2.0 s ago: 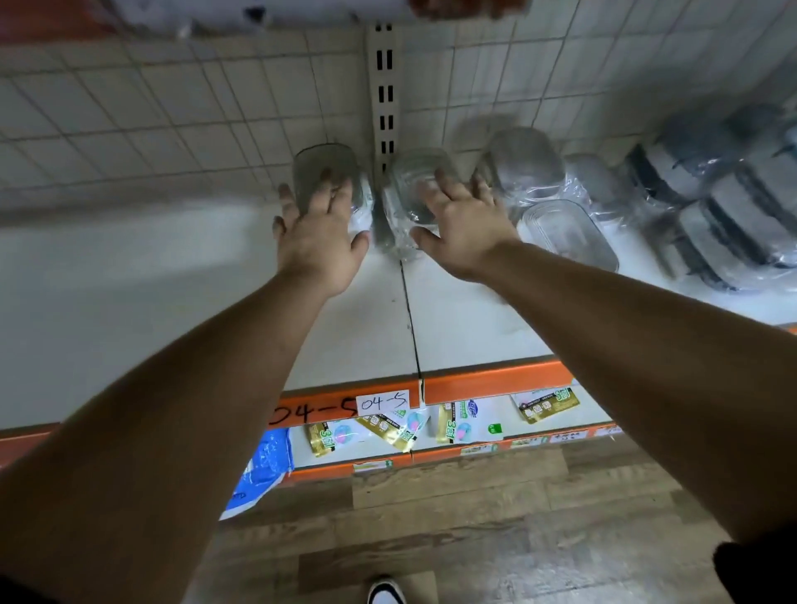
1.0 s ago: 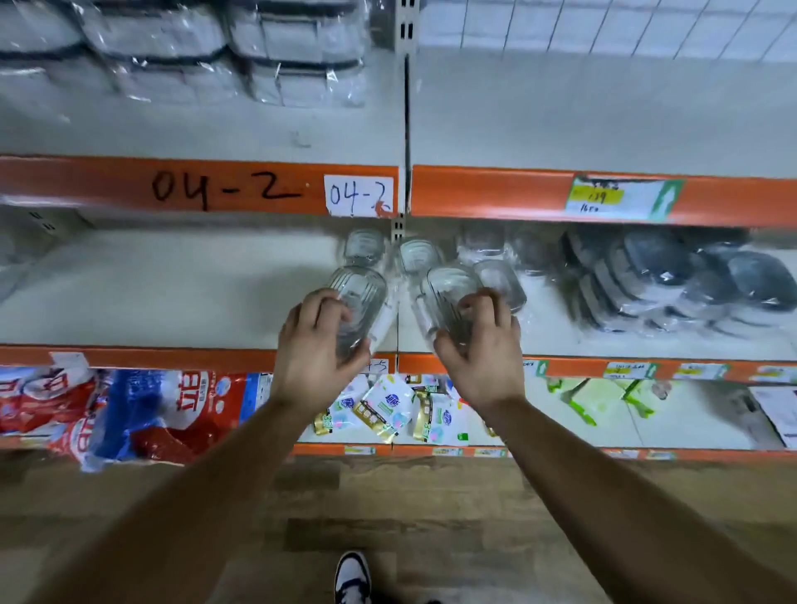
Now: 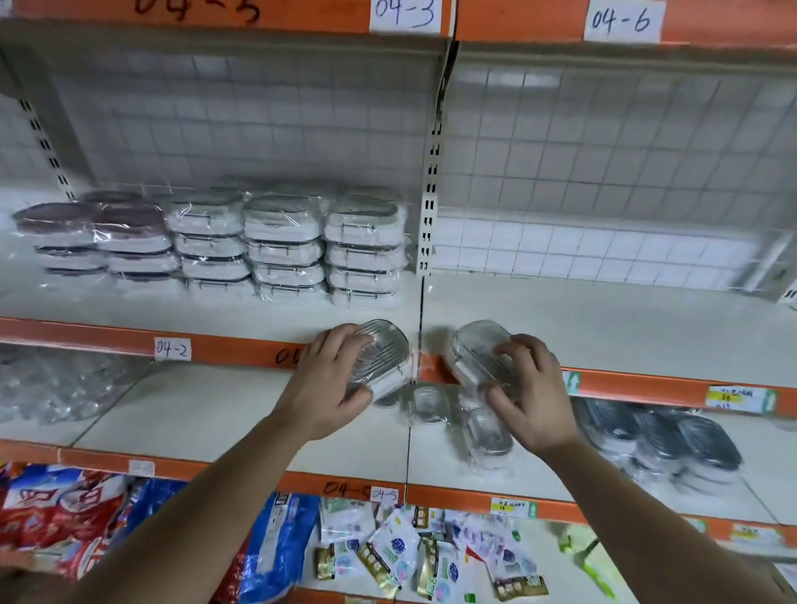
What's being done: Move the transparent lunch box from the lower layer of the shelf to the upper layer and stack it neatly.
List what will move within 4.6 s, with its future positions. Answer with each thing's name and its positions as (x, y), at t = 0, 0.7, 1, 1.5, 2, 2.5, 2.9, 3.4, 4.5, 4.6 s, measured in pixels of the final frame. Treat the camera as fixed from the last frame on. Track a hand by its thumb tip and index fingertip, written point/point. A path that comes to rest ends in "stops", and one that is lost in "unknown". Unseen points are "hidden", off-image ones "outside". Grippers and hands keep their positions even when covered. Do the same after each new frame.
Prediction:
clear lunch box with greenish lid: (377, 359) (366, 285) (353, 184) (370, 167) (378, 186) (378, 185) (370, 174) stops
clear lunch box with greenish lid: (481, 357) (437, 315) (433, 303) (437, 301) (437, 300) (439, 302) (449, 250) (353, 199) (364, 200) (364, 200)
left hand: (365, 388)/(366, 344) (369, 304)/(357, 270) (354, 191)/(339, 164) (373, 173)/(365, 146) (377, 183)/(382, 164) (374, 177)/(375, 168) (338, 258)/(337, 265) (344, 294)/(341, 302) (363, 342)/(362, 348) (368, 362)/(365, 366)
right hand: (491, 384)/(493, 355) (449, 325)/(446, 314) (432, 315)/(446, 302) (438, 313)/(445, 301) (437, 306)/(452, 299) (445, 306)/(456, 302) (459, 259)/(472, 250) (356, 192)/(368, 183) (437, 288)/(438, 280) (439, 323)/(439, 314)

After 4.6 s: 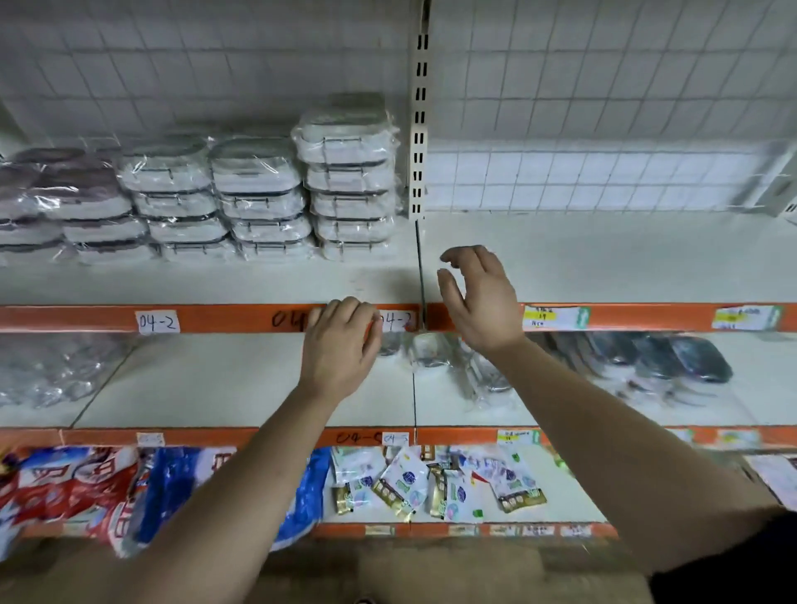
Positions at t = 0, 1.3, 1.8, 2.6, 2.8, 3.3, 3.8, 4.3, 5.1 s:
clear lunch box with greenish lid: (391, 344) (391, 344) (388, 366) (367, 383) (313, 317) (185, 123) (218, 95) (244, 108) (193, 88)
clear lunch box with greenish lid: (430, 350) (430, 350) (420, 376) (455, 372) (428, 325) (322, 275) (291, 260) (293, 260) (299, 261)
left hand: (373, 319)/(369, 323) (397, 360)/(386, 343) (389, 394)/(374, 387) (363, 410)/(342, 397) (325, 353)/(304, 335) (204, 167)/(198, 125) (233, 108)/(238, 68) (262, 122)/(273, 94) (223, 218)/(228, 218)
right hand: (446, 271)/(443, 261) (417, 364)/(429, 349) (418, 400)/(431, 385) (465, 398)/(473, 366) (442, 354)/(449, 321) (344, 289)/(338, 279) (324, 288)/(313, 267) (314, 287)/(312, 264) (306, 277)/(315, 255)

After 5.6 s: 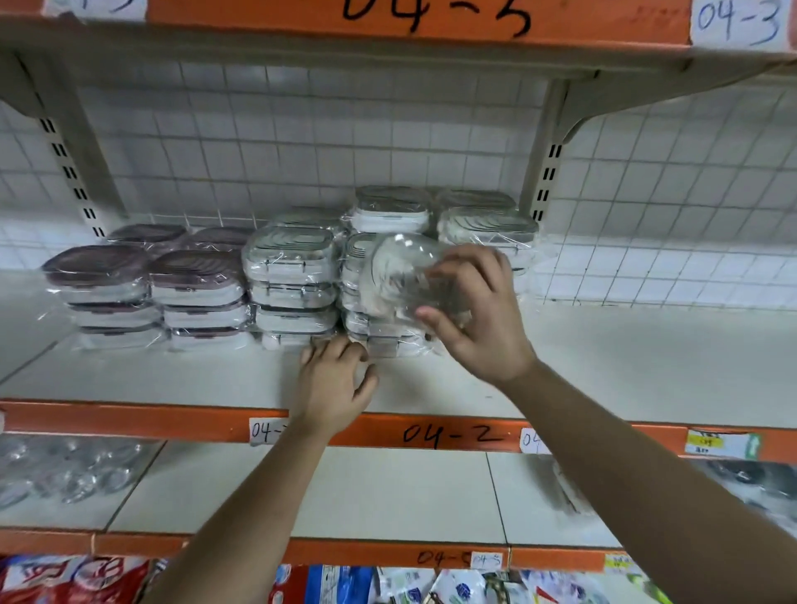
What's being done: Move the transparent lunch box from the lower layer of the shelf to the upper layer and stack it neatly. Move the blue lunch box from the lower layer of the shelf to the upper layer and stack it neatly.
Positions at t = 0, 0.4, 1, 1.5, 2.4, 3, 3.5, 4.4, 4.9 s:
clear lunch box with greenish lid: (408, 280) (363, 230) (359, 230) (348, 227) (354, 226) (350, 227) (389, 228) stops
left hand: (369, 369)/(359, 368) (370, 369)/(360, 370) (367, 369)/(357, 370) (366, 368)/(357, 371) (363, 368)/(354, 373) (361, 368)/(353, 373) (362, 367)/(354, 372) (484, 368)/(471, 362) (717, 504)/(689, 492)
right hand: (418, 303)/(433, 273) (359, 240)/(364, 210) (354, 238)/(366, 210) (351, 223)/(361, 209) (475, 241)/(477, 221) (347, 250)/(357, 207) (384, 247)/(398, 209) (556, 316)/(550, 299) outside/(794, 450)

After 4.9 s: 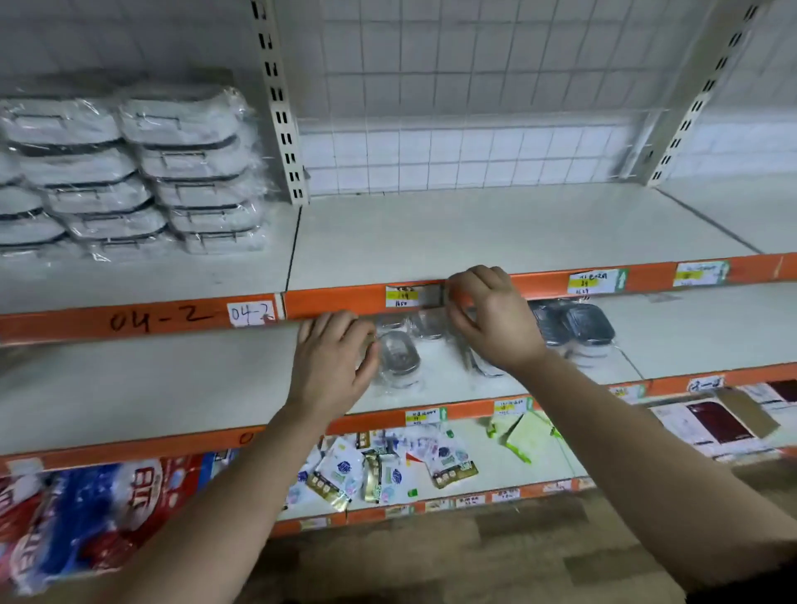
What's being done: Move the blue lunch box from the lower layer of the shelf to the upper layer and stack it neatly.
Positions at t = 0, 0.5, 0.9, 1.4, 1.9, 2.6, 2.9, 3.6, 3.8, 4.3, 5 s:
small clear lunch box: (398, 352) (398, 352) (396, 352) (444, 367) (483, 391) (496, 318) (450, 272) (409, 237) (411, 237) (412, 235) (302, 189)
small clear lunch box: (401, 377) (401, 377) (401, 377) (401, 377) (415, 369) (406, 332) (350, 267) (319, 211) (314, 205) (313, 215) (313, 215)
left hand: (371, 341)/(365, 338) (384, 417)/(379, 413) (380, 415)/(375, 410) (414, 387)/(403, 362) (424, 393)/(408, 381) (413, 376)/(390, 338) (355, 297)/(333, 255) (334, 222)/(312, 214) (328, 213)/(309, 214) (317, 222)/(301, 188) (304, 245)/(299, 257)
right hand: (454, 299)/(452, 290) (439, 386)/(437, 373) (388, 380)/(397, 360) (439, 384)/(451, 372) (480, 410)/(490, 398) (522, 349)/(523, 320) (466, 279)/(462, 260) (413, 240)/(421, 231) (412, 243)/(422, 231) (411, 239)/(420, 227) (302, 190)/(306, 177)

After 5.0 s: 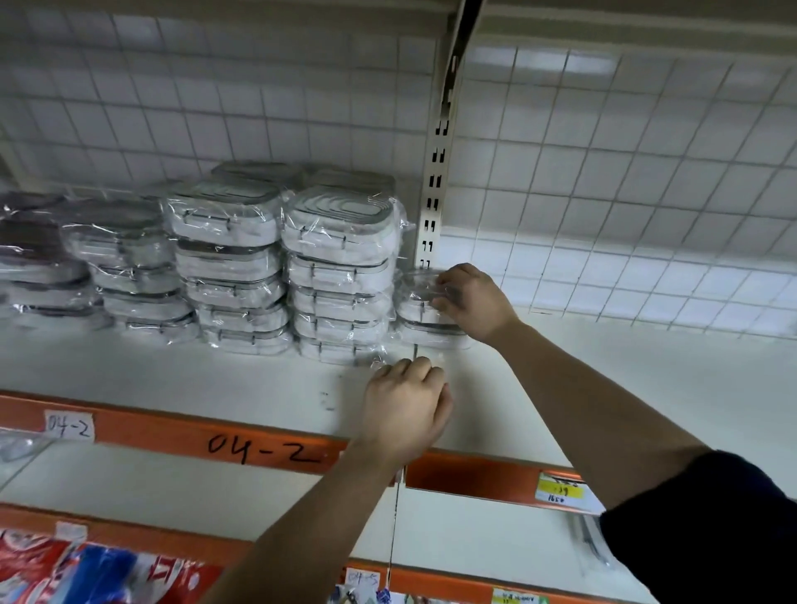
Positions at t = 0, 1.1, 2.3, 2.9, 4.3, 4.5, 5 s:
small clear lunch box: (508, 471) (508, 471) (498, 459) (521, 544) (443, 390) (439, 389) (437, 385)
small clear lunch box: (537, 471) (537, 471) (530, 483) (564, 570) (564, 413) (539, 354) (432, 273)
left hand: (438, 386)/(427, 396) (557, 592)/(544, 568) (510, 459)/(487, 451) (513, 576)/(488, 531) (441, 415)/(435, 384) (445, 416)/(426, 376) (450, 413)/(427, 373)
right hand: (435, 305)/(440, 289) (666, 583)/(653, 567) (516, 502)/(534, 488) (551, 603)/(572, 578) (564, 426)/(573, 405) (536, 360)/(545, 337) (435, 276)/(436, 254)

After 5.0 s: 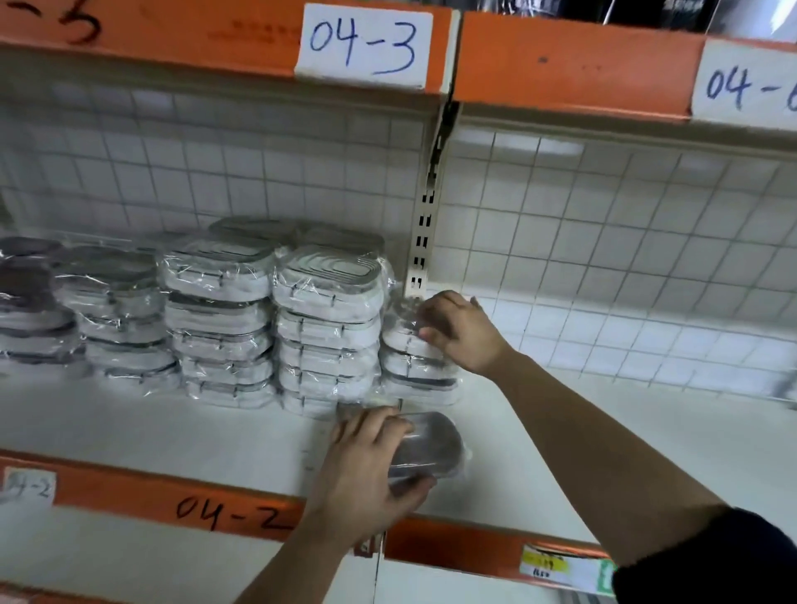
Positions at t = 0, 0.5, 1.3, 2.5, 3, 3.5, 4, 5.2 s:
small clear lunch box: (420, 446) (418, 447) (468, 307) (433, 304) stops
small clear lunch box: (485, 545) (485, 545) (485, 545) (485, 545) (485, 545) (485, 545) (485, 545) outside
blue-lidded lunch box: (655, 585) (655, 585) (655, 585) (655, 585) (655, 585) (655, 585) (632, 564) outside
left hand: (432, 475)/(411, 431) (442, 480)/(414, 418) (492, 322)/(457, 272) (480, 442)/(473, 410) outside outside (488, 548)/(466, 499) outside
right hand: (420, 331)/(422, 310) (491, 383)/(489, 353) (517, 459)/(523, 452) (592, 480)/(582, 459) outside outside (614, 583)/(622, 570) outside

